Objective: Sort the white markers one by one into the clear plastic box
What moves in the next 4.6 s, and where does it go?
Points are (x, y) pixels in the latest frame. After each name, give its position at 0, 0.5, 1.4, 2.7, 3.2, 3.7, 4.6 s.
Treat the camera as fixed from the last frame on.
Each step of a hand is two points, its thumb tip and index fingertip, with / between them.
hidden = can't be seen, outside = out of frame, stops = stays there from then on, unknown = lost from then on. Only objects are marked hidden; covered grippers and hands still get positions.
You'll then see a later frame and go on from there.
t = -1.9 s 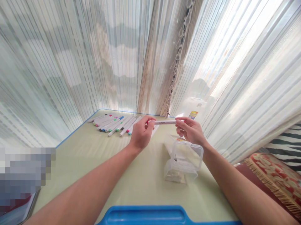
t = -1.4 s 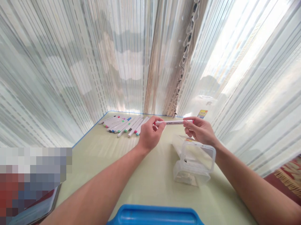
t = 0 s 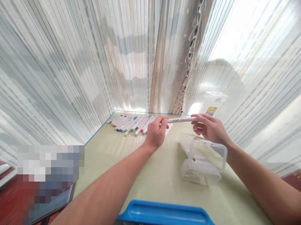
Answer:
left hand: (166, 119)/(170, 121) (171, 121)/(170, 124) (164, 120)/(167, 120) (169, 120)/(168, 122) (162, 118)/(166, 119) (161, 118)/(165, 117) (160, 117)/(164, 115)
right hand: (195, 115)/(191, 117) (189, 122)/(190, 119) (192, 117)/(190, 119) (188, 121)/(189, 119) (194, 114)/(190, 116) (198, 112)/(191, 115) (199, 115)/(192, 114)

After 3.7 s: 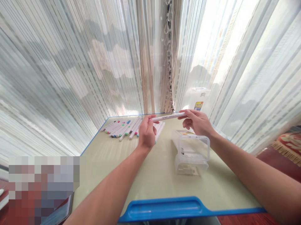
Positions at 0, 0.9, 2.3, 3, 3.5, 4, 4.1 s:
left hand: (152, 119)/(156, 118) (151, 119)/(155, 117) (153, 119)/(153, 117) (155, 118)/(154, 119) (159, 120)/(155, 121) (156, 119)/(155, 121) (154, 119)/(155, 121)
right hand: (184, 110)/(180, 113) (186, 112)/(180, 112) (184, 112)/(180, 112) (179, 116)/(180, 114) (177, 120)/(181, 116) (180, 114)/(181, 115) (182, 112)/(181, 114)

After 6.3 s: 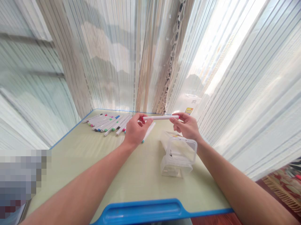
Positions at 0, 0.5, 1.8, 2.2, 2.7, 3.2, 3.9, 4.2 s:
left hand: (153, 119)/(148, 121) (153, 120)/(148, 119) (153, 120)/(149, 120) (146, 116)/(149, 117) (153, 119)/(150, 120) (147, 116)/(150, 116) (149, 117)/(149, 118) (151, 119)/(150, 119)
right hand: (169, 121)/(172, 116) (170, 119)/(172, 116) (169, 121)/(171, 119) (176, 114)/(171, 113) (170, 119)/(171, 118) (176, 113)/(172, 114) (175, 116)/(172, 116) (171, 118)/(172, 118)

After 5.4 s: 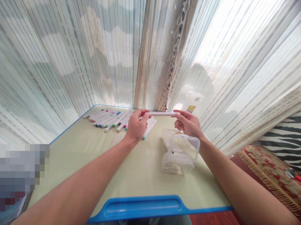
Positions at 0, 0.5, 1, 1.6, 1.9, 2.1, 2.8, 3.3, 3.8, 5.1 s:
left hand: (149, 114)/(151, 113) (156, 116)/(151, 115) (151, 111)/(153, 113) (153, 114)/(152, 115) (155, 116)/(153, 116) (151, 115)/(152, 114) (152, 115)/(151, 114) (155, 117)/(151, 115) (153, 115)/(152, 115) (150, 113)/(149, 113)

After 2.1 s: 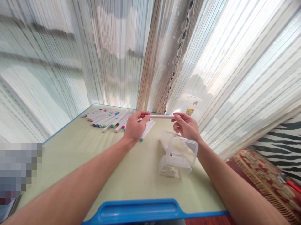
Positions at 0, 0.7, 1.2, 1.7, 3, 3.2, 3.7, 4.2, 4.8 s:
left hand: (151, 116)/(151, 116) (151, 117)/(150, 116) (155, 118)/(150, 116) (152, 116)/(151, 117) (149, 115)/(148, 115) (150, 116)/(149, 114) (152, 117)/(150, 116) (156, 119)/(155, 115) (159, 122)/(160, 119)

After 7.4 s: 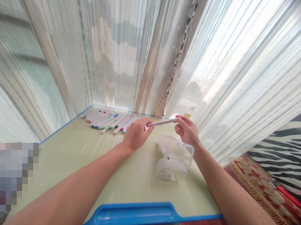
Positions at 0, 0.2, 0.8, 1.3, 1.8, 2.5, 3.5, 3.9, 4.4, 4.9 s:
white marker with red cap: (163, 122) (163, 122) (163, 123) (162, 123) (162, 124) (162, 123) (162, 123) (166, 121) (169, 119) (186, 124)
left hand: (152, 127)/(153, 126) (150, 126)/(151, 125) (150, 126)/(151, 125) (154, 127)/(154, 125) (156, 128)/(156, 127) (157, 128)/(156, 127) (156, 126)/(154, 126) (156, 122)/(153, 130) (152, 118)/(151, 127) (143, 116)/(146, 117)
right hand: (177, 118)/(176, 118) (176, 122)/(176, 119) (175, 124)/(175, 119) (177, 118)/(175, 119) (176, 118)/(174, 120) (175, 119)/(174, 121) (177, 118)/(176, 120) (181, 117)/(178, 117) (183, 118)/(181, 115) (204, 140)/(206, 132)

